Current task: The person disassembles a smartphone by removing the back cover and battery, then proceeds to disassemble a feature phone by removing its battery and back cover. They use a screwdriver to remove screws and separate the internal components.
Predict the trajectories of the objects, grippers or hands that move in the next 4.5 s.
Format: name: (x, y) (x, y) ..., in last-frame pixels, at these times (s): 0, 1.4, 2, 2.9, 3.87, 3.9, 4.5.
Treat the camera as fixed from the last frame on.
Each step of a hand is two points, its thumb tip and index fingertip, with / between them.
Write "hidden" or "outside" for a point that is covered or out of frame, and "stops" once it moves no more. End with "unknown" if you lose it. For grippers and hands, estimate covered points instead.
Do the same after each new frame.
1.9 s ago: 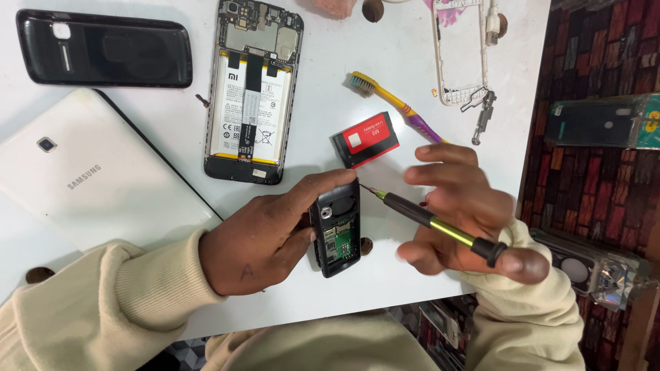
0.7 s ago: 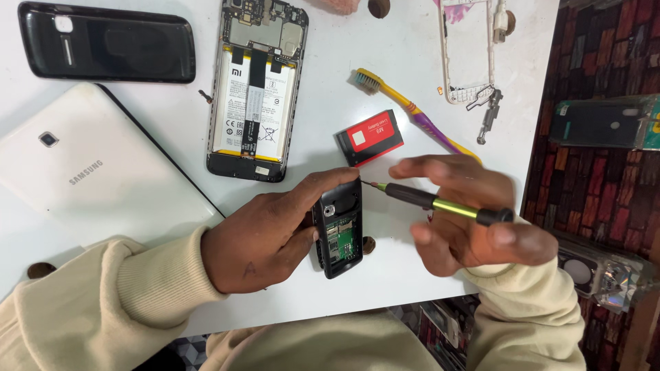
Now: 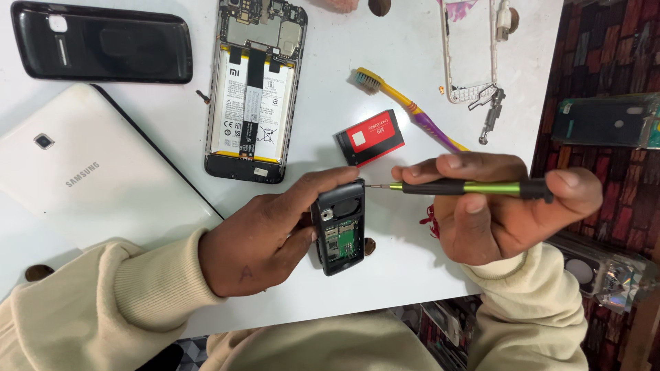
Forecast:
green and black screwdriver: (461, 188) (465, 207) (502, 164) (480, 110) (456, 216) (451, 227) (460, 168)
right hand: (462, 191)/(530, 177) (470, 211)/(535, 199) (504, 169)/(602, 161) (480, 111)/(554, 96) (550, 221)/(460, 202) (546, 227)/(459, 205) (460, 182)/(530, 149)

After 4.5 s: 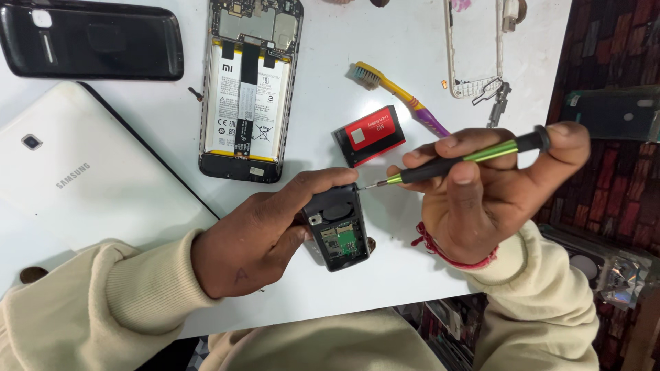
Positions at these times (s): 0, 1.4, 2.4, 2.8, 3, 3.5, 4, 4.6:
green and black screwdriver: (459, 163) (465, 178) (452, 271) (459, 197) (451, 170) (425, 158) (479, 142) hidden
black feature phone rear housing: (339, 227) (340, 227) (334, 231) (333, 229) (331, 231) (313, 268) stops
green circuit board with display: (341, 240) (342, 242) (340, 244) (339, 243) (337, 246) (335, 219) (331, 209) (323, 194)
feature phone front frame with keypad: hidden hidden hidden hidden hidden (352, 206) (347, 192) (337, 178)
left hand: (298, 234)/(346, 167) (295, 226)/(350, 182) (294, 232)/(345, 183) (292, 232)/(346, 186) (291, 232)/(346, 187) (306, 223)/(346, 170) (296, 225)/(335, 156) (291, 212)/(315, 131)
right hand: (459, 177)/(530, 143) (472, 184)/(568, 143) (479, 290)/(412, 238) (461, 207)/(550, 181) (463, 179)/(531, 140) (442, 167)/(492, 116) (462, 131)/(515, 96) (382, 172)/(365, 153)

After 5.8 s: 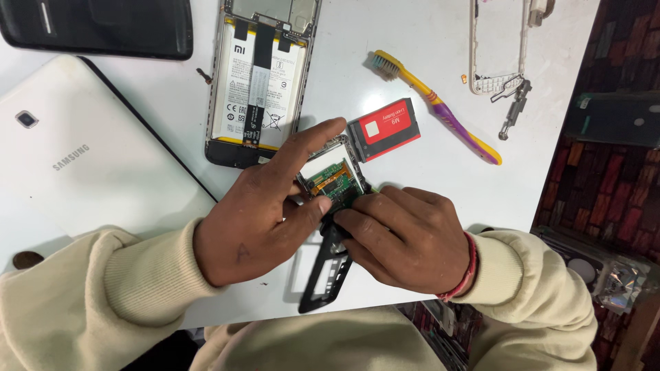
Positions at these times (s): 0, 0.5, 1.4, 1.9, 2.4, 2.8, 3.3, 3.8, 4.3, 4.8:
black feature phone rear housing: (326, 268) (380, 249) (407, 177) (414, 183) (397, 192) stops
green circuit board with display: (334, 181) (337, 197) (335, 199) (335, 201) (331, 201) (333, 199) (334, 202) (336, 203) stops
feature phone front frame with keypad: (350, 163) (353, 178) (353, 178) (353, 180) (349, 180) (345, 163) (343, 163) (347, 163) stops
left hand: (318, 205)/(337, 120) (319, 202)/(338, 128) (319, 190)/(334, 123) (317, 193)/(335, 125) (322, 200)/(332, 126) (310, 202)/(330, 127) (309, 196)/(333, 129) (316, 189)/(335, 130) (310, 195)/(339, 132) (315, 195)/(342, 132)
right hand: (347, 235)/(344, 215) (408, 239)/(398, 213) (438, 140)/(416, 112) (456, 158)/(424, 130) (371, 208)/(372, 180) (338, 215)/(321, 198) (351, 236)/(316, 199) (350, 216)/(318, 197) (343, 213)/(330, 188) (345, 211)/(330, 185)

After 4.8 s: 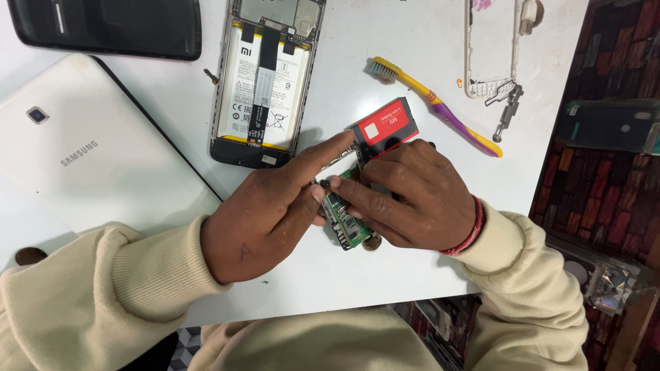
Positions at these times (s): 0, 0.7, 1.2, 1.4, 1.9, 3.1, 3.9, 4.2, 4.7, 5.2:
green circuit board with display: (342, 202) (358, 221) (357, 226) (357, 227) (357, 221) (351, 214) (352, 217) (345, 212) (336, 201) (330, 204)
feature phone front frame with keypad: (353, 162) (346, 210) (344, 209) (343, 211) (341, 207) (347, 188) (350, 190) (358, 189) (356, 184) (348, 186)
left hand: (317, 193)/(345, 131) (331, 207)/(351, 147) (335, 210)/(358, 160) (331, 211)/(357, 161) (336, 219)/(356, 161) (339, 219)/(348, 140) (336, 209)/(340, 171) (331, 201)/(339, 164) (328, 194)/(340, 137) (298, 196)/(334, 145)
right hand: (347, 210)/(333, 183) (349, 204)/(342, 193) (350, 215)/(354, 208) (347, 215)/(345, 203) (356, 199)/(351, 191) (380, 188)/(363, 180) (386, 188)/(379, 185) (398, 180)/(401, 173) (342, 254)/(343, 226) (343, 250)/(345, 231)

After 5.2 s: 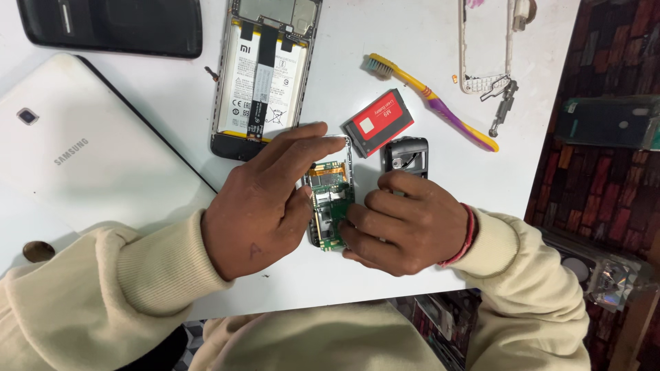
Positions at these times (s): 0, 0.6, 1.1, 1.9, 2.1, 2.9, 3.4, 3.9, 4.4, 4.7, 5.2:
green circuit board with display: (329, 200) (395, 190) (482, 195) (485, 138) (495, 158) (449, 189) stops
feature phone front frame with keypad: (346, 182) (332, 210) (342, 215) (340, 213) (340, 213) (341, 211) (344, 206) (349, 209) stops
left hand: (297, 192)/(332, 142) (315, 204)/(337, 144) (324, 239)/(350, 169) (319, 210)/(337, 183) (323, 212)/(336, 182) (312, 206)/(330, 184) (312, 211)/(329, 195) (315, 212)/(314, 209) (325, 215)/(322, 207) (318, 210)/(326, 200) (328, 216)/(347, 180)
right hand: (342, 246)/(344, 226) (423, 209)/(444, 202) (542, 224)/(557, 200) (527, 132)/(544, 131) (528, 181)/(536, 187) (327, 280)/(332, 242) (328, 252)/(334, 232) (333, 254)/(339, 233) (333, 258)/(342, 237) (333, 254)/(337, 237) (363, 252)/(382, 227)

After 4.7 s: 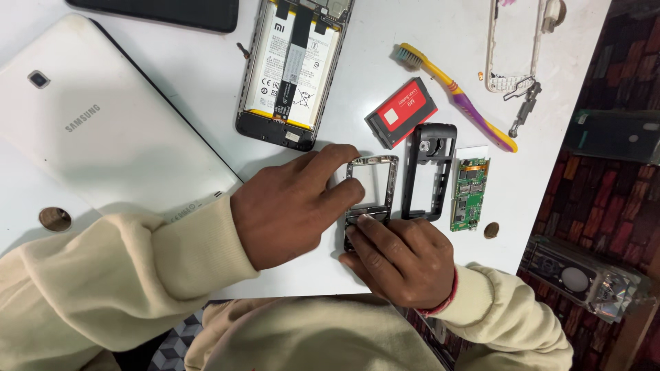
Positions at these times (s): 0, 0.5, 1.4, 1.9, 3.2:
feature phone front frame with keypad: (369, 203) (368, 203) (398, 202) (389, 180) (357, 190)
left hand: (335, 200)/(344, 191) (346, 207)/(371, 171) (357, 223)/(374, 136) (356, 206)/(340, 110) (338, 223)/(358, 130)
right hand: (345, 246)/(352, 229) (378, 246)/(403, 223) (383, 225)/(399, 200) (384, 218)/(395, 180) (357, 221)/(371, 178)

